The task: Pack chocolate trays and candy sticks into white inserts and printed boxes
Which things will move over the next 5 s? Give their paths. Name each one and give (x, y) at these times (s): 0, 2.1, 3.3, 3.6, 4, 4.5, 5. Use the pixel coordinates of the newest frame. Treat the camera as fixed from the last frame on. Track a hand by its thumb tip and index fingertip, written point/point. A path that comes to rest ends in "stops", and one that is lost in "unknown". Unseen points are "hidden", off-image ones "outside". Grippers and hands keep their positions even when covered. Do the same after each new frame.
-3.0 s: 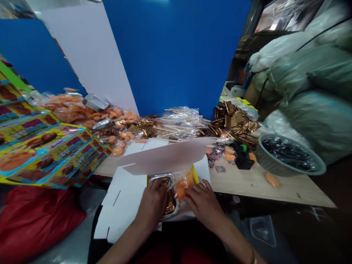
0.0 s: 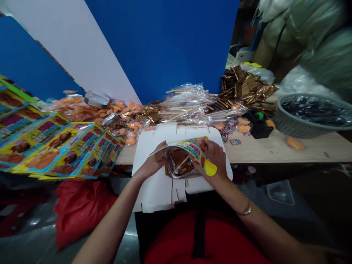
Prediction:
printed candy box with white interior: (186, 155) (216, 206) (202, 191) (201, 190) (186, 157) (186, 139) (182, 141)
left hand: (168, 161)/(169, 145) (186, 208)/(194, 181) (175, 185)/(179, 174) (173, 185)/(177, 172) (170, 170)/(163, 152) (176, 132)/(169, 141) (167, 151)/(171, 140)
right hand: (199, 157)/(204, 142) (206, 180)/(190, 172) (246, 163)/(238, 164) (225, 152)/(231, 159) (211, 156)/(209, 142) (204, 144)/(201, 129) (206, 143)/(203, 141)

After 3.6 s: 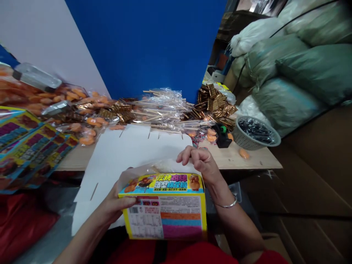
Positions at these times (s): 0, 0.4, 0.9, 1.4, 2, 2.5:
printed candy box with white interior: (165, 203) (155, 167) (158, 148) (154, 149) (164, 144) (166, 144)
left hand: (136, 199)/(142, 183) (135, 181)/(129, 160) (147, 138)/(138, 147) (134, 159)/(140, 146) (149, 144)/(158, 136) (153, 146)/(158, 135)
right hand: (192, 164)/(197, 170) (179, 166)/(179, 153) (175, 153)/(173, 138) (177, 152)/(174, 150) (226, 132)/(223, 135) unknown

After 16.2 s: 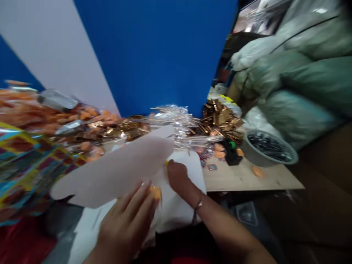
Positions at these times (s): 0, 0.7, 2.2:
printed candy box with white interior: (135, 187) (138, 188) (146, 185)
wrapped orange candy: (219, 154) (216, 153) (183, 184)
wrapped orange candy: (219, 147) (219, 148) (179, 166)
right hand: (173, 169)/(171, 167) (217, 160)/(217, 157) (184, 166)/(183, 158)

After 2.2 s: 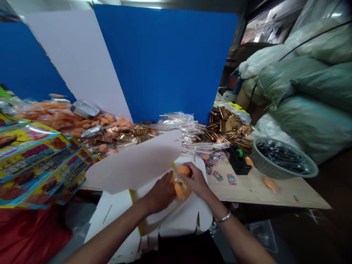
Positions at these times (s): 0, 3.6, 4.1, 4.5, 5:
printed candy box with white interior: (151, 187) (167, 181) stops
silver foil tray: hidden (154, 210) (156, 202) (157, 194) (159, 195)
wrapped orange candy: (179, 191) (177, 204) stops
wrapped orange candy: (186, 188) (187, 201) stops
wrapped orange candy: (183, 170) (178, 180) stops
small red sachet: (232, 179) (230, 174) (169, 193) (160, 190) (162, 198)
right hand: (187, 170)/(187, 163) (231, 177)/(232, 174) (211, 172)/(212, 172) (262, 157)/(270, 158) (196, 172)/(194, 172)

